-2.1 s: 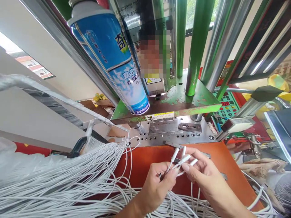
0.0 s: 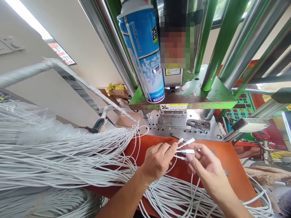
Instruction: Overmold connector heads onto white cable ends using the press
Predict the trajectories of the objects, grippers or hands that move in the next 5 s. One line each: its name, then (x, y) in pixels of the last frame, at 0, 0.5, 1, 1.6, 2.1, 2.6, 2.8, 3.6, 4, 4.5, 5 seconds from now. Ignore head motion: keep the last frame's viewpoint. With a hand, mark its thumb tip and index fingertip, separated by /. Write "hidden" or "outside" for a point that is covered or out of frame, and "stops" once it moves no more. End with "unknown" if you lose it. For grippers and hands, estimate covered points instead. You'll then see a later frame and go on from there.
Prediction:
metal jig bar with connector pegs: hidden (180, 150) (180, 150) (180, 150) (180, 150) (180, 150) (180, 150) (180, 150) (180, 150) (180, 150) (199, 162)
small bunch of white cables: (181, 150) (184, 156) (181, 155) (180, 156) (181, 153) (181, 152) (181, 153) (181, 153) (181, 152) (183, 153) (102, 151)
left hand: (168, 150)/(177, 143) (183, 161)/(183, 155) (178, 159)/(181, 156) (178, 159)/(180, 157) (178, 158)/(179, 157) (179, 160)/(181, 155) (179, 161)/(182, 156) (178, 159)/(180, 155) (179, 159)/(182, 155) (180, 162)/(183, 157) (115, 163)/(135, 139)
right hand: (189, 154)/(187, 148) (190, 149)/(186, 146) (189, 154)/(185, 153) (187, 154)/(183, 151) (192, 152)/(191, 149) (187, 157)/(185, 156) (187, 157)/(185, 157) (190, 156)/(189, 161) (188, 157)/(185, 158) (193, 152)/(194, 158) (219, 175)/(214, 166)

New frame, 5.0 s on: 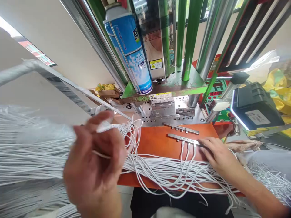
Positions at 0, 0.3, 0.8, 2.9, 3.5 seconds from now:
small bunch of white cables: (188, 153) (187, 153) (185, 153) (165, 113) (165, 122)
left hand: (117, 136)/(131, 120) (185, 144)/(182, 146) (182, 143)/(181, 147) (162, 108)/(165, 106) (163, 110)/(165, 106)
right hand: (202, 148)/(198, 142) (202, 149)/(200, 148) (200, 153)/(196, 148) (166, 100)/(165, 98) (168, 112)/(165, 112)

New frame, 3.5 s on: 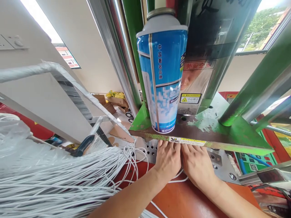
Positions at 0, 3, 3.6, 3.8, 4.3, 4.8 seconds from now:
small bunch of white cables: hidden hidden (155, 210) outside hidden outside
left hand: (177, 148)/(181, 142) outside (144, 175)/(149, 170) outside unknown
right hand: (184, 151)/(180, 149) (165, 210)/outside (165, 214)/outside outside unknown

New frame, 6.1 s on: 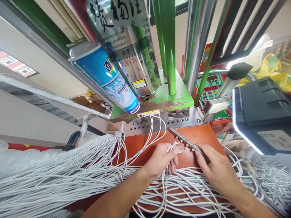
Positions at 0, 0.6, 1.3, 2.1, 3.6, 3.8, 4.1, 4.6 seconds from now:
metal jig bar with connector pegs: (186, 142) (189, 145) (189, 146) (188, 145) (187, 146) (186, 146) (186, 145) (186, 148)
small bunch of white cables: (173, 151) (182, 154) (182, 155) (179, 156) (177, 157) stops
left hand: (184, 149)/(181, 158) (193, 158)/(189, 161) (195, 157)/(189, 162) (193, 151)/(184, 158) (171, 138)/(169, 145) (173, 139)/(171, 146) unknown
right hand: (196, 152)/(193, 148) (197, 153)/(194, 153) (196, 154)/(194, 157) (196, 155)/(192, 153) (196, 156)/(192, 152) (195, 157)/(192, 153) (195, 156)/(192, 151) (194, 162)/(189, 154)

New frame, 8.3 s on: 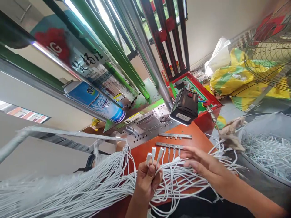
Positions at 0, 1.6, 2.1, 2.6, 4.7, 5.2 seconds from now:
metal jig bar with connector pegs: (172, 146) (166, 144) hidden hidden hidden hidden
small bunch of white cables: (172, 157) (171, 156) (152, 128) (153, 127) (158, 129) (158, 129)
left hand: (152, 166)/(159, 172) (180, 179)/(176, 168) (151, 124)/(151, 129) (145, 124)/(146, 119) unknown
right hand: (195, 161)/(187, 150) (179, 145)/(176, 144) unknown

